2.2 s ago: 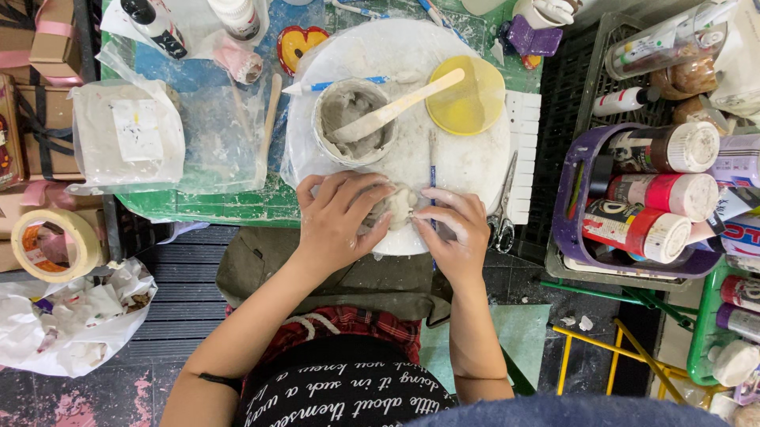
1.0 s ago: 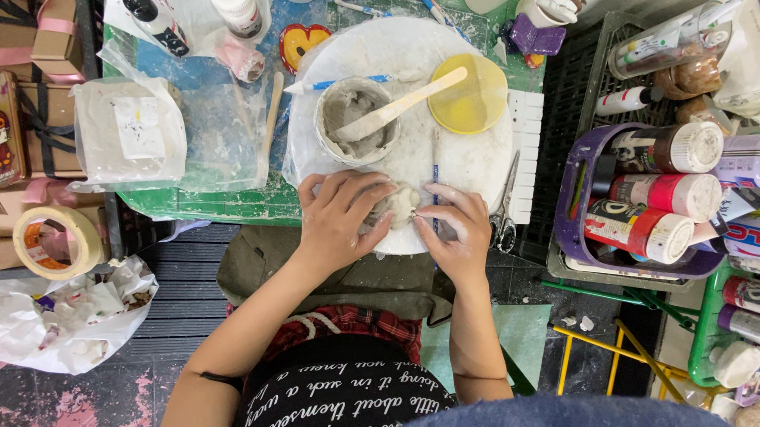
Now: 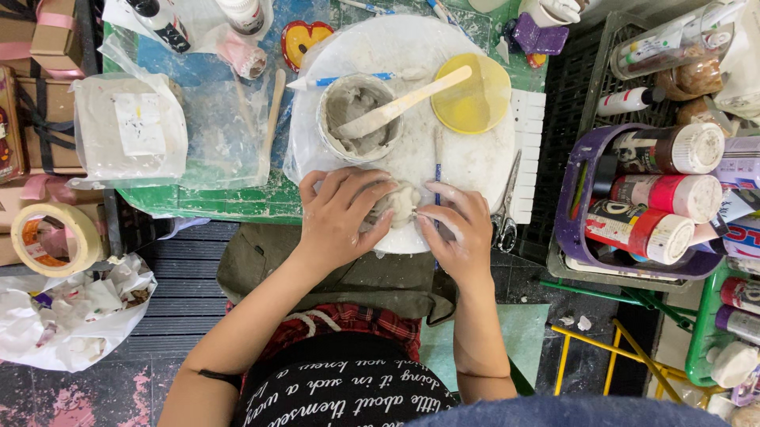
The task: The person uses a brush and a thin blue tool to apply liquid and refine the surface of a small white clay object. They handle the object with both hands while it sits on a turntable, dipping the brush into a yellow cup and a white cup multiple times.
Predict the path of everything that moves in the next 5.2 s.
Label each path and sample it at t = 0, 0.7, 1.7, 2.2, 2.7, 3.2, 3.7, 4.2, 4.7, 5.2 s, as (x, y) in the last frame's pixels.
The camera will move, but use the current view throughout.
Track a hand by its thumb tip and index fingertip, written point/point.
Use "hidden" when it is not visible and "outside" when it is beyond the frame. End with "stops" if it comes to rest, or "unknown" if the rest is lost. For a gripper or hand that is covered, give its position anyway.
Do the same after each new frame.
left hand: (390, 210)/(390, 186) (389, 210)/(388, 185) (390, 213)/(390, 185) (391, 212)/(390, 185) (391, 211)/(389, 183) (399, 250)/(400, 227) (412, 270)/(412, 253) (406, 269)/(404, 259) (390, 263)/(390, 246) (280, 211)/(268, 190)
right hand: (419, 217)/(423, 209) (417, 217)/(422, 210) (417, 217)/(421, 210) (423, 217)/(427, 207) (421, 218)/(425, 210) (424, 248)/(432, 246) (414, 258)/(422, 255) (413, 257)/(422, 257) (418, 250)/(427, 248) (446, 195)/(455, 190)

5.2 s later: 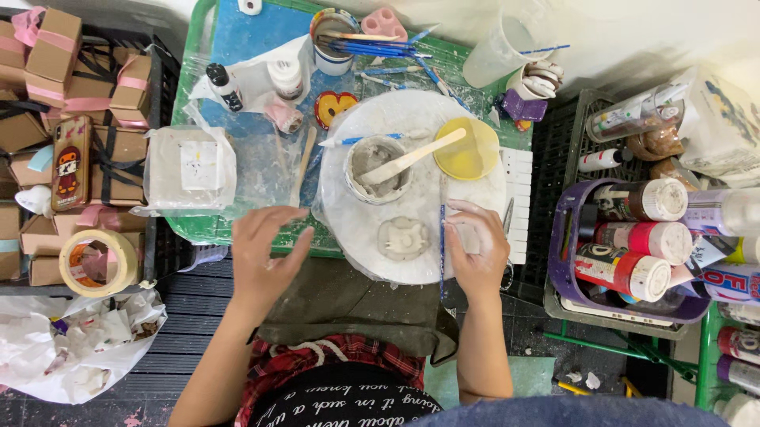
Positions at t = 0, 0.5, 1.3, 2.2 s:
left hand: (308, 233)/(301, 214) (240, 209)/(216, 180) (193, 195)/(159, 171) (192, 197)/(164, 178)
right hand: (447, 223)/(454, 219) (466, 206)/(469, 203) (476, 206)/(482, 192) (222, 196)/(234, 189)

